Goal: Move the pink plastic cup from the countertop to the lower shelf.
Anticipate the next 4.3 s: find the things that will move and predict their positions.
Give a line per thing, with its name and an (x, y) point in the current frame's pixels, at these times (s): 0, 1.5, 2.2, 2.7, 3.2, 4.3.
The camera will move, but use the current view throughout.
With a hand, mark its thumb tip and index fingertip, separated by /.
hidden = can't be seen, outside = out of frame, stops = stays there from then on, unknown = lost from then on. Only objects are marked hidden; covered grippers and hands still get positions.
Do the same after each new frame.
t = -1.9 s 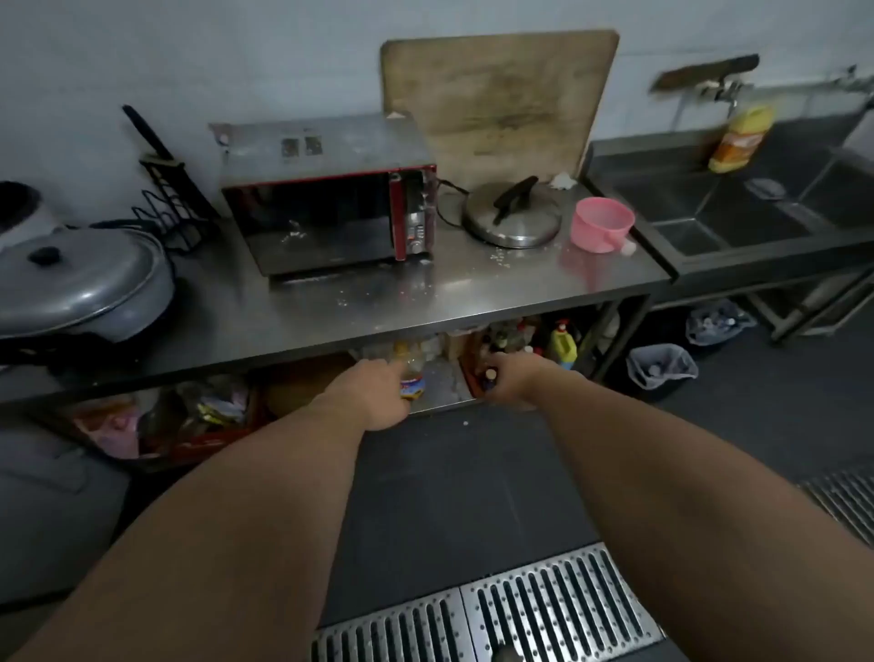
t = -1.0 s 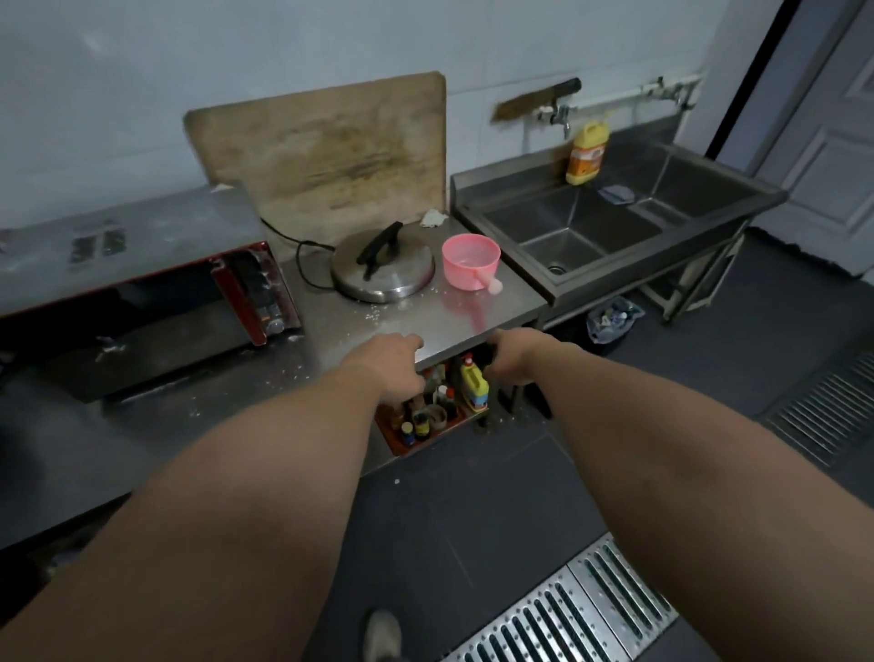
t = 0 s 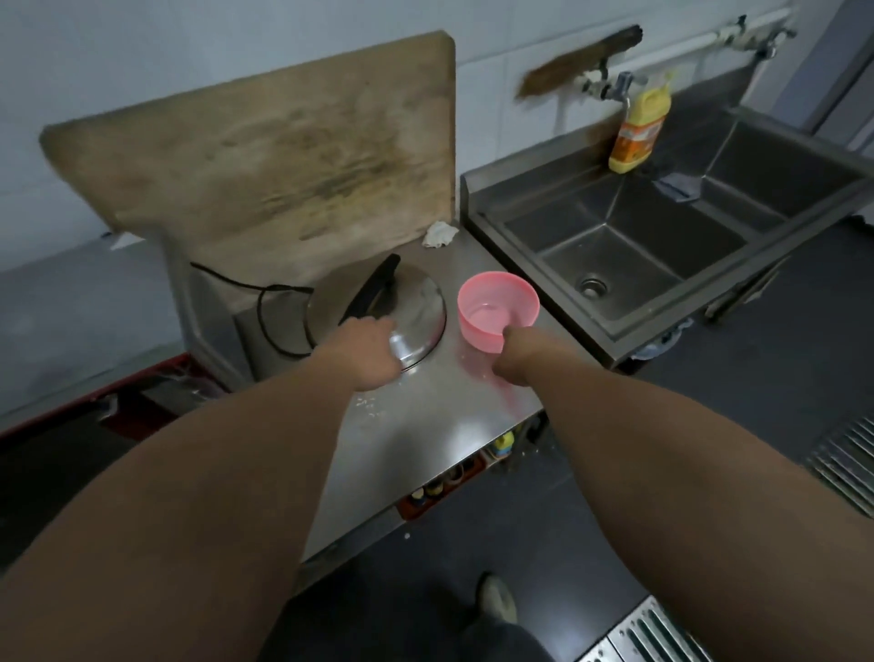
pink plastic cup with handle: (496, 308) (490, 435) (515, 561) (411, 433) (399, 417) (491, 627)
left hand: (394, 359)/(391, 330) (381, 502)/(393, 467) (389, 615)/(400, 567) (277, 521)/(291, 491) (258, 477)/(272, 453) outside/(368, 659)
right hand: (504, 366)/(508, 339) (500, 530)/(511, 490) outside/(554, 652) (415, 531)/(428, 483) (377, 483)/(399, 434) outside

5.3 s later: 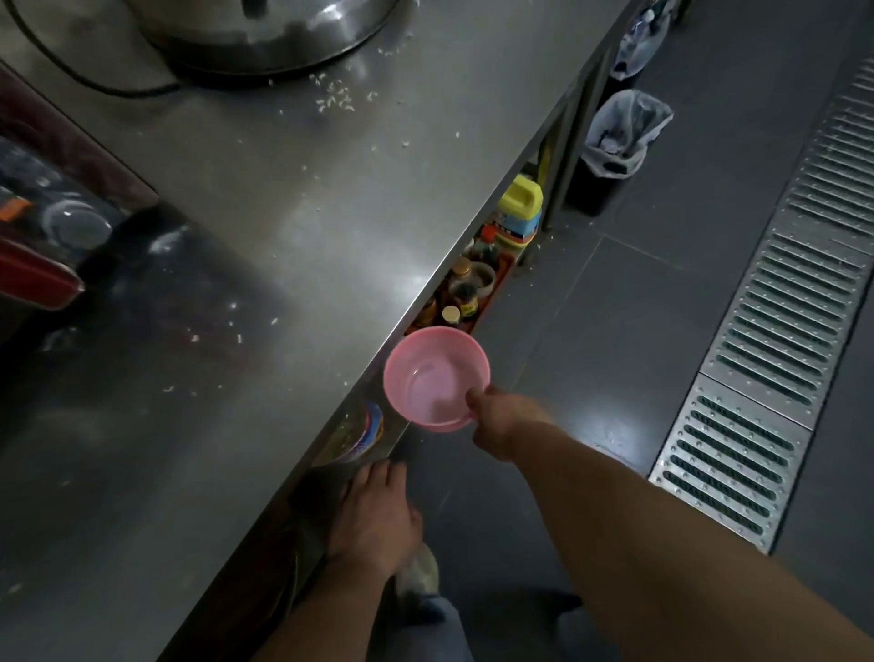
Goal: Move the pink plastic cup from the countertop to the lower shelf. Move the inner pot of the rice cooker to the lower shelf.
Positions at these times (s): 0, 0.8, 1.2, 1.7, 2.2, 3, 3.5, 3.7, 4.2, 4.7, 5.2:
pink plastic cup with handle: (436, 378) (390, 365) (402, 366) (396, 371) stops
steel pot lid with black handle: (259, 27) (259, 27) (259, 27) (259, 27) (259, 27) (259, 27) (285, 12) (287, 16) outside outside (420, 46)
left hand: (415, 496)/(404, 458) (424, 446)/(419, 422) (439, 473)/(431, 444) (546, 368)/(523, 308) unknown
right hand: (486, 426)/(472, 394) (425, 398)/(418, 377) (460, 408)/(448, 372) (611, 254)/(594, 191) unknown

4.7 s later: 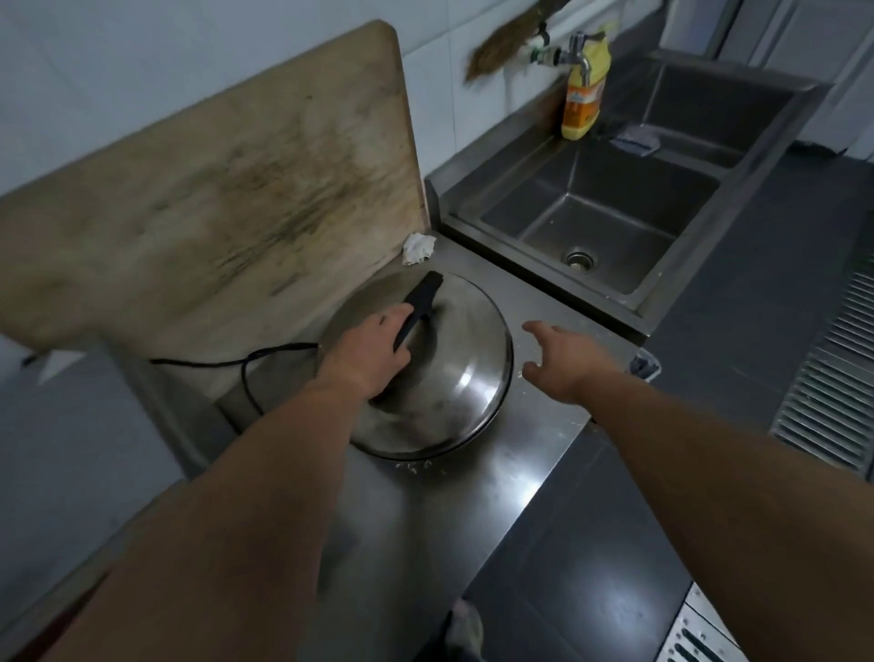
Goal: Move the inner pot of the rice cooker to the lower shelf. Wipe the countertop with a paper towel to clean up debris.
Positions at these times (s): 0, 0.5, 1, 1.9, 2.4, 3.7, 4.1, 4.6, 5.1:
steel pot lid with black handle: (415, 363) (430, 590) outside outside outside outside stops
left hand: (404, 344)/(405, 303) (435, 617)/(428, 540) outside outside outside outside outside outside outside
right hand: (523, 362)/(527, 320) (548, 459)/(535, 395) outside outside outside outside outside outside outside/(443, 590)

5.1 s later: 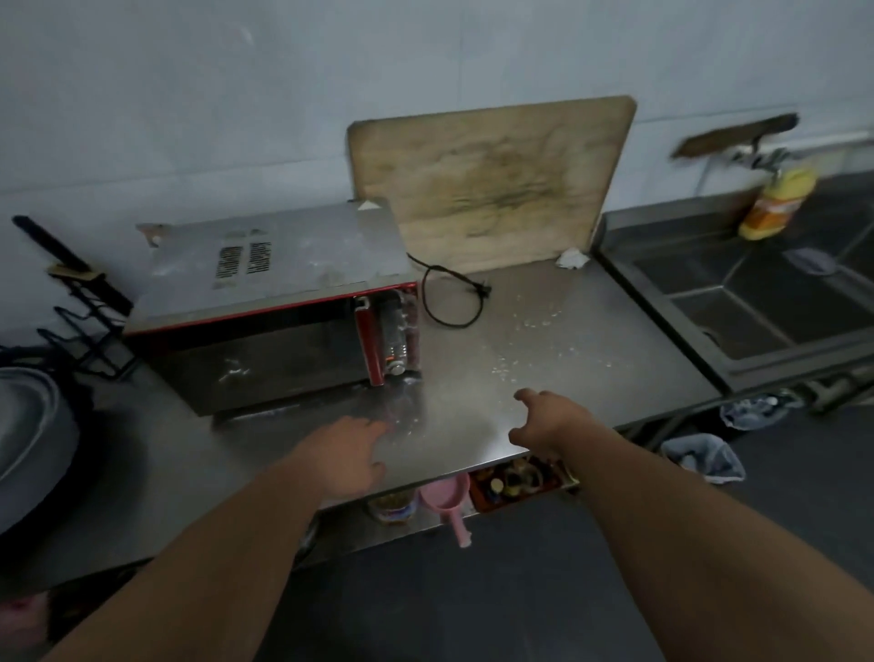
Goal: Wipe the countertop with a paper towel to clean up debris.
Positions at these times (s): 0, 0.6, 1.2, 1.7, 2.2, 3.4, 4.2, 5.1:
crumpled white paper towel: (572, 258) (572, 258) (572, 258) (572, 258) (572, 258) (565, 259) (522, 272) (546, 274)
left hand: (386, 464)/(390, 421) (441, 378)/(450, 353) (575, 348)/(572, 326) (617, 347)/(610, 333) (568, 328)/(559, 325) (557, 381)/(528, 370) (551, 385)/(525, 372) (553, 386)/(526, 371)
right hand: (511, 432)/(517, 391) (577, 393)/(595, 364) (704, 364)/(708, 343) (684, 335)/(686, 318) (636, 299)/(636, 285) (558, 265)/(566, 263) (524, 279)/(520, 273) (556, 277)/(545, 274)

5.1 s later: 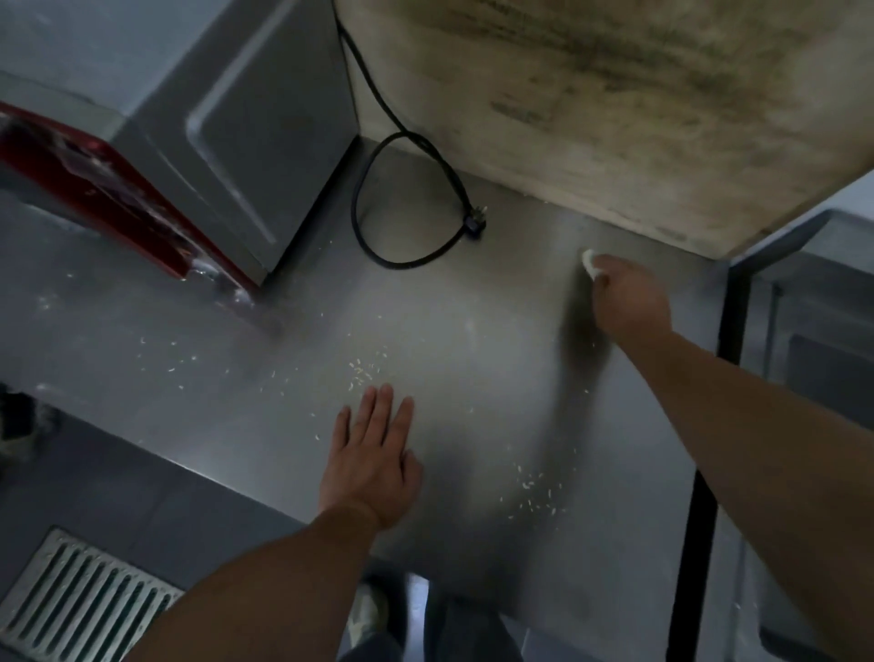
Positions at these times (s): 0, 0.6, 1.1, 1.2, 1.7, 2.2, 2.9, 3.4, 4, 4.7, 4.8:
crumpled white paper towel: (591, 263) (511, 405) (547, 264) (537, 262) (474, 304) (443, 364) (472, 298) (596, 342) (616, 374) (609, 368) (634, 350)
right hand: (602, 280)/(595, 261) (524, 426)/(511, 406) (560, 269)/(555, 259) (543, 272)/(541, 270) (478, 310)/(481, 304) (444, 384)/(442, 364) (472, 311)/(480, 291) (600, 359)/(601, 343) (618, 392)/(621, 376) (608, 386)/(615, 372) (641, 364)/(650, 353)

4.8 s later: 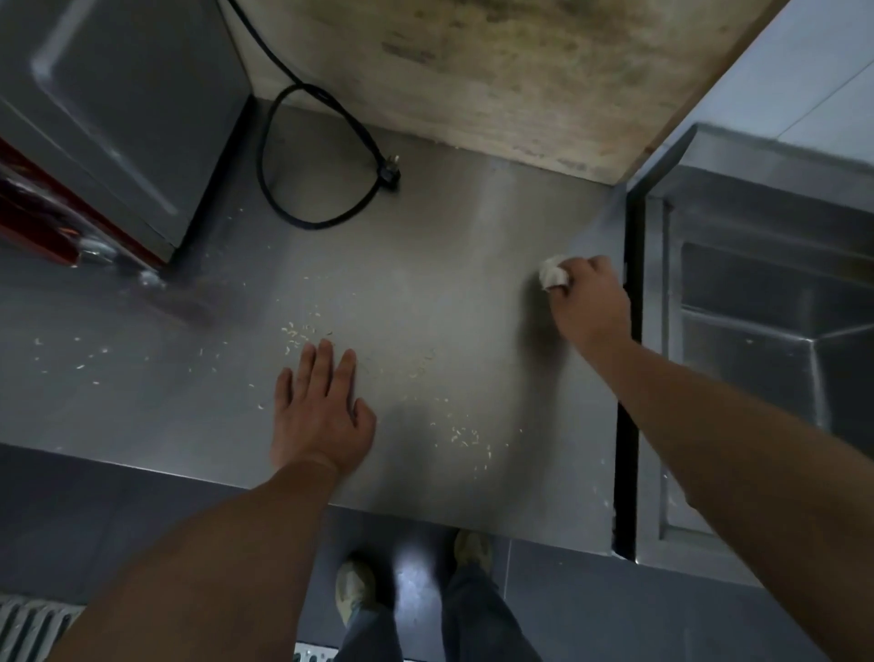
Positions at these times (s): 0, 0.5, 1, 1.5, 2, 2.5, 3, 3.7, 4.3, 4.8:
crumpled white paper towel: (553, 273) (509, 412) (573, 449) (627, 459) (511, 464) (562, 467) (502, 423) (515, 475) (433, 377) (513, 326)
right hand: (559, 282)/(566, 273) (513, 432)/(515, 411) (567, 473)/(578, 449) (621, 477)/(633, 465) (515, 456)/(514, 461) (550, 480)/(564, 476) (503, 409)/(504, 418) (504, 482)/(521, 482) (426, 370)/(437, 380) (503, 330)/(516, 335)

